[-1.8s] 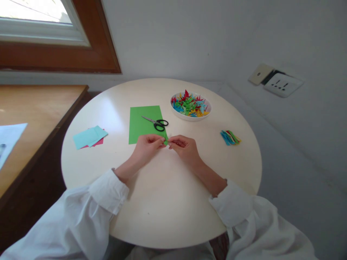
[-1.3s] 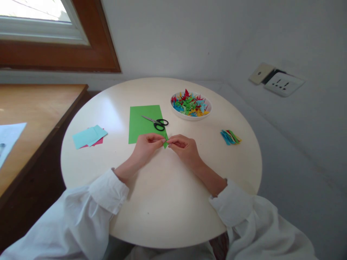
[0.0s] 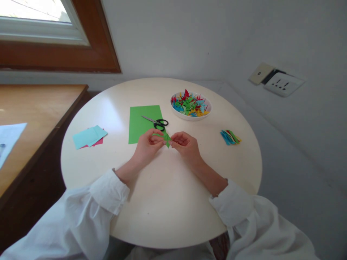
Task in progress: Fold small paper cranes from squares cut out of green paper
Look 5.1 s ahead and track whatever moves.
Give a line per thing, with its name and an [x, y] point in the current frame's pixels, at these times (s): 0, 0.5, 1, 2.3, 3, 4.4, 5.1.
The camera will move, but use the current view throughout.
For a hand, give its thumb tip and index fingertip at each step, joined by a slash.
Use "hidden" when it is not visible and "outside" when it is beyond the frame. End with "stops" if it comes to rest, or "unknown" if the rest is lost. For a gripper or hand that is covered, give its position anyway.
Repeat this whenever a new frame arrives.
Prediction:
left hand: [169, 142]/[163, 137] [168, 140]/[164, 138] [167, 141]/[166, 137] [167, 142]/[166, 139] [165, 140]/[167, 142] [167, 137]/[163, 139] [164, 144]/[159, 143]

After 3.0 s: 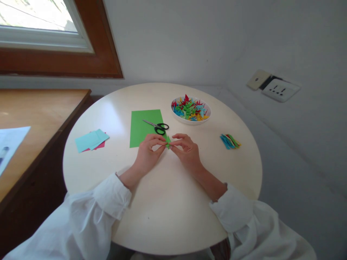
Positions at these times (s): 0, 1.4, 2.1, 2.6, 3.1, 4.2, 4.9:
small folded green paper: [168, 142] [166, 146] [165, 148] [160, 185] [176, 247] hidden hidden
left hand: [166, 145]/[168, 147] [168, 141]/[165, 143] [165, 149]/[160, 147] [171, 178]/[161, 191] [187, 259]/[168, 250] unknown
right hand: [170, 145]/[169, 146] [164, 145]/[167, 146] [166, 151]/[170, 145] [163, 186]/[169, 174] [181, 243]/[188, 213] unknown

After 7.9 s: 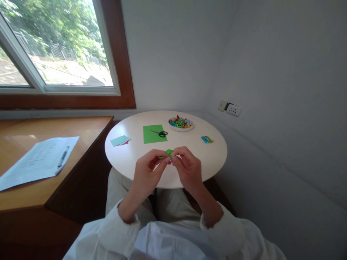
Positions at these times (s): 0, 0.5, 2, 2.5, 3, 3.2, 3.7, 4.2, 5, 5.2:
left hand: [170, 158]/[170, 159] [169, 156]/[170, 158] [169, 157]/[161, 149] [170, 155]/[170, 153] [169, 153]/[168, 152] [171, 155]/[167, 152] [167, 154]/[164, 148] [168, 154]/[166, 151] [171, 158]/[168, 154] [173, 159]/[171, 154]
right hand: [172, 156]/[172, 159] [172, 156]/[171, 156] [171, 155]/[173, 148] [171, 152]/[175, 149] [173, 152]/[173, 150] [170, 155]/[169, 153] [167, 156]/[166, 154] [167, 159]/[165, 155] [170, 157]/[171, 159] [174, 154]/[174, 156]

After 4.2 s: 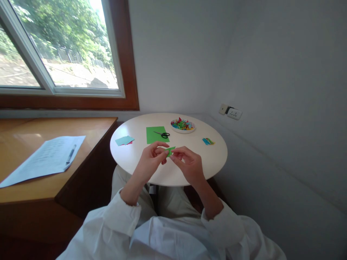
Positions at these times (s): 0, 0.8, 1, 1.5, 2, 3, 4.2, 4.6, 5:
small folded green paper: [170, 152] [173, 152] [175, 149] [175, 148] [175, 148] [175, 149] [177, 154] [177, 156] [175, 152]
left hand: [172, 151]/[170, 149] [175, 154]/[173, 151] [177, 155]/[175, 152] [174, 152]/[174, 152] [175, 152]/[174, 153] [175, 148]/[173, 146] [180, 148]/[174, 160] [179, 150]/[175, 161] [175, 148]/[170, 159]
right hand: [170, 156]/[169, 152] [174, 154]/[175, 156] [178, 152]/[177, 154] [177, 151]/[176, 153] [177, 151]/[176, 151] [176, 152]/[180, 152] [178, 146]/[181, 163] [178, 147]/[179, 164] [189, 141]/[189, 160]

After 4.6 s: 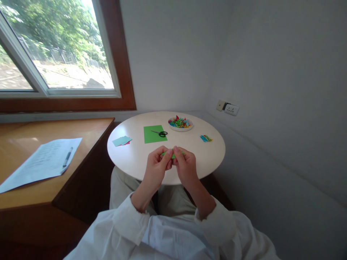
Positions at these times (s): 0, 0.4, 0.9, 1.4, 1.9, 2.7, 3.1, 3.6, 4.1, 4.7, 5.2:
small folded green paper: [173, 155] [171, 151] [170, 151] [169, 148] [170, 147] [170, 147] [170, 147] [170, 148] stops
left hand: [175, 149]/[171, 161] [171, 148]/[166, 159] [172, 150]/[169, 151] [170, 151]/[167, 149] [169, 152]/[169, 151] [170, 151]/[169, 151] [170, 151]/[169, 151] [170, 152]/[168, 151] [170, 152]/[164, 150] [170, 151]/[162, 145] [170, 150]/[163, 143]
right hand: [174, 147]/[176, 163] [185, 140]/[186, 159] [171, 149]/[172, 150] [172, 152]/[171, 151] [174, 150]/[172, 152] [171, 150]/[172, 151] [171, 150]/[172, 151] [171, 151]/[171, 151] [171, 150]/[175, 151] [170, 152]/[174, 149] [171, 150]/[173, 149]

